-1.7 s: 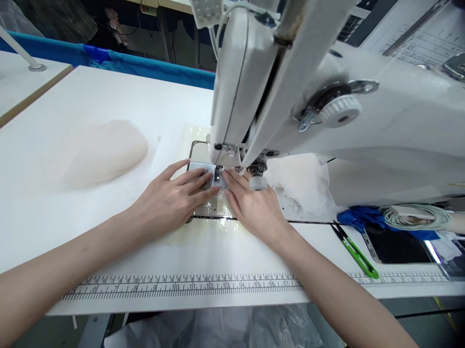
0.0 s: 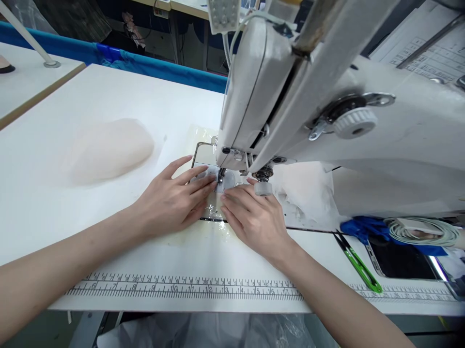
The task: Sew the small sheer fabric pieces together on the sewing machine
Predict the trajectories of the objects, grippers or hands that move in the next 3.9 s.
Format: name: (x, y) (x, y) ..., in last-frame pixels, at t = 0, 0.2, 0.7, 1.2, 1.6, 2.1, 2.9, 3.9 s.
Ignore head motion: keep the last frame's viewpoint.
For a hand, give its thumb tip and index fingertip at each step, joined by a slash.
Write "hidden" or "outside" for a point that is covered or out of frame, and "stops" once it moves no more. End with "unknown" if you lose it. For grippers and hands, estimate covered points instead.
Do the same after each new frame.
sheer stitched fabric piece: (219, 185) (220, 184) (218, 183) (219, 183) (211, 221) (213, 232) (215, 225) (163, 283)
left hand: (207, 198)/(220, 186) (207, 197)/(220, 186) (210, 189)/(218, 173) (209, 192)/(217, 176) (203, 202)/(193, 215) (207, 202)/(197, 210) (213, 258)/(216, 254) (196, 261)/(176, 253)
right hand: (226, 204)/(222, 200) (227, 202)/(224, 198) (225, 199)/(222, 187) (231, 198)/(224, 191) (225, 225)/(223, 203) (228, 230)/(224, 211) (233, 204)/(228, 198) (206, 287)/(175, 253)

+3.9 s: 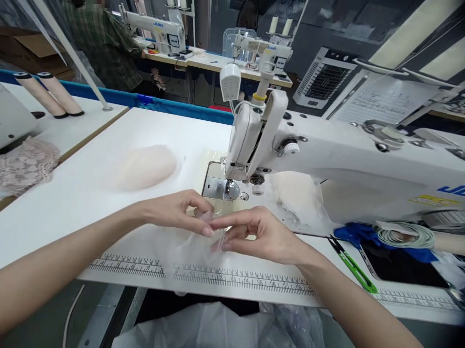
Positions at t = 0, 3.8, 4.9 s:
sheer pale fabric piece: hidden (299, 203) (257, 259)
left hand: (215, 233)/(200, 234) (246, 229)/(250, 229) unknown
right hand: (222, 248)/(203, 226) (295, 216)/(297, 204) (262, 225)/(271, 239)

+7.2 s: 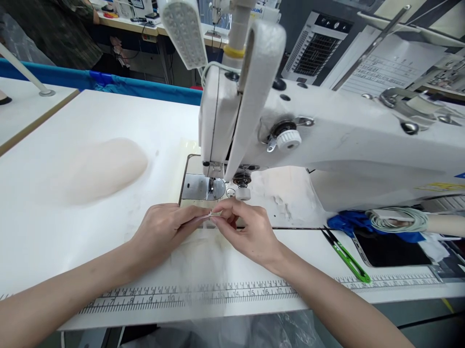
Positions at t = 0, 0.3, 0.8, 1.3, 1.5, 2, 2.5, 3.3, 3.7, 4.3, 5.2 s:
sheer pale fabric piece: (205, 249) (205, 250) (206, 249) (203, 254) (205, 260) (208, 271) (209, 239) (213, 229) (213, 225) (214, 222) (211, 224)
left hand: (205, 216)/(207, 215) (206, 218)/(207, 217) (205, 215)/(209, 214) (207, 221)/(205, 215) (202, 223)/(216, 211) (205, 244)/(214, 241) (200, 217)/(199, 206) (206, 215)/(215, 201) (209, 213)/(214, 197) (209, 213)/(216, 196) (196, 255)/(205, 231)
right hand: (216, 217)/(214, 216) (217, 219)/(212, 214) (216, 219)/(211, 216) (219, 217)/(211, 221) (220, 235)/(215, 249) (219, 260)/(223, 265) (211, 208)/(209, 212) (218, 205)/(220, 203) (221, 200)/(219, 194) (221, 199)/(219, 196) (236, 224)/(234, 232)

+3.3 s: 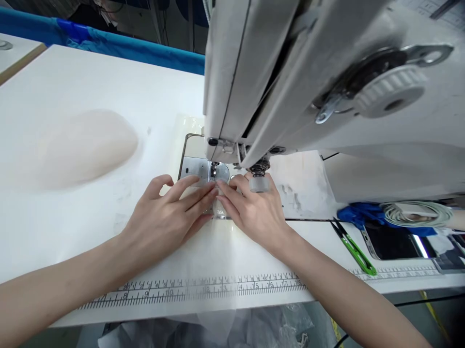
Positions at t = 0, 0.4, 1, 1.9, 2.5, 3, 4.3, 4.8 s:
sheer pale fabric piece: (216, 220) (216, 215) (216, 212) (213, 216) (210, 219) (207, 225) (210, 202) (213, 193)
left hand: (208, 205)/(218, 189) (211, 203)/(217, 185) (211, 203)/(220, 184) (196, 249)/(206, 223) (202, 239)/(217, 218) unknown
right hand: (222, 194)/(223, 191) (225, 188)/(222, 182) (225, 187)/(222, 183) (242, 215)/(240, 225) (357, 247)/(333, 242) (229, 263)/(226, 222) (226, 212)/(220, 219) (225, 196)/(219, 197)

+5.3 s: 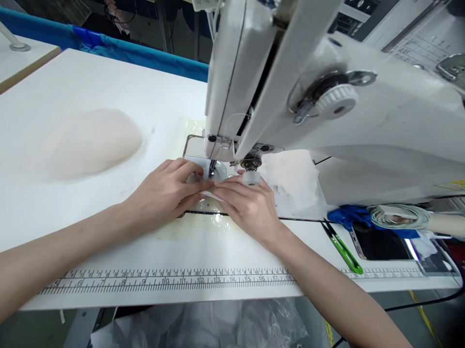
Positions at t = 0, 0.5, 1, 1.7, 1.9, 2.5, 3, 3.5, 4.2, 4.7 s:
sheer pale fabric piece: (210, 187) (209, 185) (209, 180) (210, 174) (209, 173) (209, 177) (204, 182) (209, 186) (213, 185) (213, 181)
left hand: (201, 191)/(213, 184) (197, 199)/(211, 191) (196, 191)/(210, 184) (197, 181)/(209, 175) (199, 181)/(210, 175) (205, 197)/(203, 177) (194, 185)/(198, 178) (201, 188)/(213, 181) (210, 203)/(214, 180) (208, 202)/(213, 181)
right hand: (221, 193)/(215, 197) (223, 197)/(214, 201) (222, 193)/(213, 192) (224, 188)/(214, 186) (224, 187)/(213, 184) (231, 189)/(215, 185) (224, 196)/(206, 193) (227, 195)/(211, 196) (220, 191)/(220, 186) (222, 192)/(219, 188)

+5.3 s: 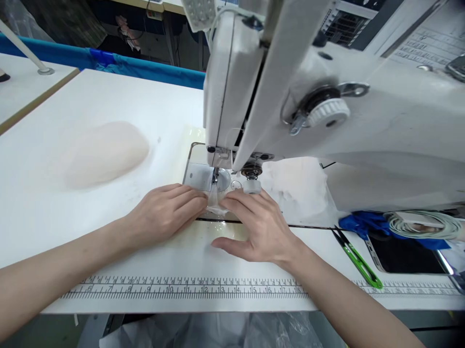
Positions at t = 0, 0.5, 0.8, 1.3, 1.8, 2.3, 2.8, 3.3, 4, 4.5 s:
sheer pale fabric piece: (214, 201) (212, 199) (212, 198) (214, 193) (212, 191) (213, 188) (211, 186) (213, 184) (198, 211) (209, 203)
left hand: (200, 209)/(206, 206) (199, 210)/(211, 200) (200, 210)/(212, 199) (203, 206)/(213, 194) (202, 207)/(212, 195) (204, 208)/(212, 193) (206, 207)/(211, 190) (209, 200)/(212, 179) (209, 244)/(210, 240) (188, 206)/(173, 203)
right hand: (212, 231)/(220, 207) (223, 213)/(215, 215) (222, 213)/(215, 214) (224, 207)/(216, 208) (225, 203)/(215, 202) (223, 204)/(217, 200) (219, 203)/(216, 194) (219, 199)/(217, 187) (225, 212)/(208, 211) (252, 199)/(231, 203)

